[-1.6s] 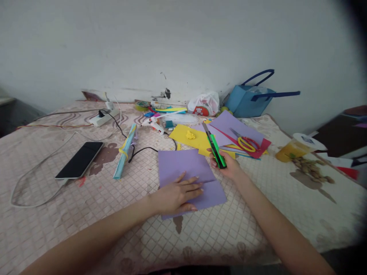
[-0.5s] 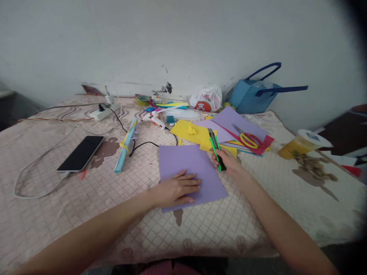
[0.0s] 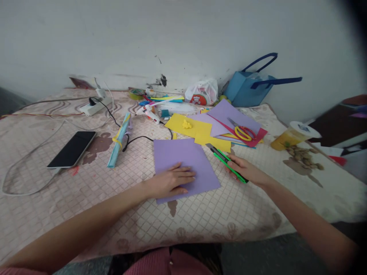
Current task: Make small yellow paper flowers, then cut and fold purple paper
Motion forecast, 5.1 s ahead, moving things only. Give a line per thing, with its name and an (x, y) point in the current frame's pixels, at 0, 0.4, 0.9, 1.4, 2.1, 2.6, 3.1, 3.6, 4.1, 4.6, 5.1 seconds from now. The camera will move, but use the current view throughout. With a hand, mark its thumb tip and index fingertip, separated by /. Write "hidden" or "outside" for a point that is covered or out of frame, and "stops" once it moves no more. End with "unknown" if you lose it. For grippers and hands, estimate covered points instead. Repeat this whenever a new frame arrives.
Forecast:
green and black utility knife: (228, 164) (233, 171) (242, 182) (244, 185) (244, 170) (249, 172) stops
left hand: (188, 194)/(198, 182) (194, 191)/(204, 178) (194, 196)/(209, 183) (194, 196)/(211, 182) (186, 194)/(201, 188) (183, 212)/(204, 196) (183, 180)/(196, 174) (174, 173)/(186, 168) (170, 180)/(185, 172) stops
right hand: (226, 163)/(224, 163) (233, 175)/(226, 167) (245, 187)/(232, 175) (245, 191)/(233, 181) (240, 180)/(234, 164) (208, 219)/(203, 190) (206, 198)/(201, 178) (179, 211)/(169, 190) (178, 211)/(171, 188) (182, 208)/(175, 185) unknown

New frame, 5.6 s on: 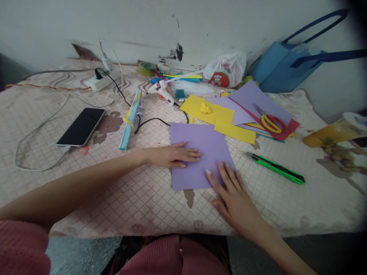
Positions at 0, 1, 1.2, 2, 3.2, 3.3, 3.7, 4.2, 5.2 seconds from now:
green and black utility knife: (277, 168) (277, 168) (277, 168) (277, 168) (277, 168) (277, 168) (275, 166) (271, 178) (269, 191)
left hand: (186, 169)/(204, 163) (185, 192)/(203, 175) (185, 193)/(202, 183) (191, 208)/(203, 192) (167, 209)/(184, 191) (172, 200)/(190, 188) (215, 182)/(232, 175) (220, 172)/(229, 156) unknown

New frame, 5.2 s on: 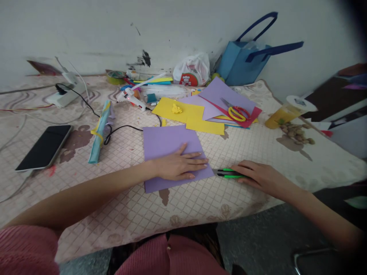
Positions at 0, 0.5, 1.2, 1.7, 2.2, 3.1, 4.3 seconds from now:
green and black utility knife: (239, 175) (239, 177) (239, 178) (239, 181) (237, 183) (237, 181) (241, 176)
right hand: (238, 180)/(230, 170) (241, 181)/(230, 171) (241, 183)/(230, 172) (241, 188)/(231, 175) (240, 191)/(231, 175) (241, 189)/(233, 173) (244, 183)/(237, 173)

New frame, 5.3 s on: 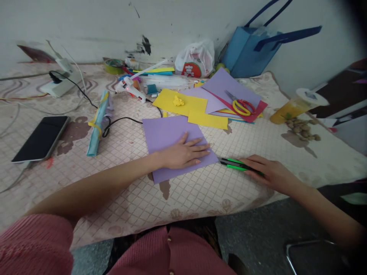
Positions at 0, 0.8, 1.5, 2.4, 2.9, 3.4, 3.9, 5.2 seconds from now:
left hand: (201, 163)/(212, 154) (201, 163)/(211, 154) (198, 159)/(211, 152) (196, 158)/(209, 151) (196, 158)/(209, 151) (196, 158)/(210, 151) (195, 158)/(209, 151) (199, 153)/(206, 140)
right hand: (247, 172)/(236, 162) (246, 178)/(238, 166) (245, 175)/(237, 162) (244, 178)/(234, 163) (245, 174)/(233, 165) (244, 181)/(235, 164) (243, 181)/(234, 165) (246, 173)/(234, 161)

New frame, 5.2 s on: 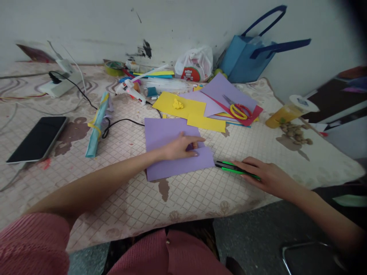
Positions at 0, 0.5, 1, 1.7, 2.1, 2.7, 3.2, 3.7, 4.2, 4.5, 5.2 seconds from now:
green and black utility knife: (237, 170) (238, 172) (239, 173) (238, 178) (238, 180) (236, 183) (236, 184) (233, 183) (229, 183) (226, 184) (220, 186)
left hand: (198, 155)/(205, 142) (198, 155)/(205, 144) (198, 155)/(204, 145) (192, 159)/(203, 156) stops
right hand: (243, 175)/(231, 163) (244, 177)/(233, 164) (245, 179)/(236, 165) (243, 185)/(233, 169) (243, 187)/(234, 171) (241, 190)/(232, 174) (240, 192)/(231, 175) (238, 191)/(228, 175) (234, 192)/(225, 175) (232, 192)/(222, 175) (224, 195)/(215, 179)

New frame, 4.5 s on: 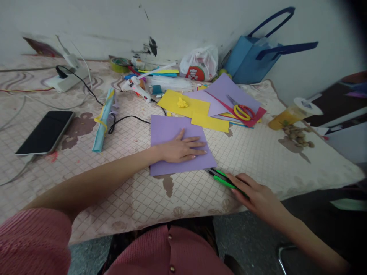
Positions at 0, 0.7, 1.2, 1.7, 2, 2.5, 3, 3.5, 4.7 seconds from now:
green and black utility knife: (229, 183) (223, 185) (212, 186) (203, 187) (195, 188) (184, 185) (173, 190) (237, 150) (216, 108)
left hand: (196, 158)/(208, 155) (196, 158)/(207, 155) (195, 158)/(207, 155) (195, 158)/(208, 155) (196, 158)/(208, 155) (195, 159)/(208, 156) (196, 157)/(208, 153) (186, 155)/(190, 142) (177, 174)/(182, 154)
right hand: (235, 191)/(225, 174) (227, 193)/(218, 177) (217, 195)/(208, 178) (207, 196)/(199, 178) (199, 196)/(192, 179) (190, 194)/(181, 178) (180, 199)/(170, 183) (233, 152)/(233, 145) (212, 110)/(210, 108)

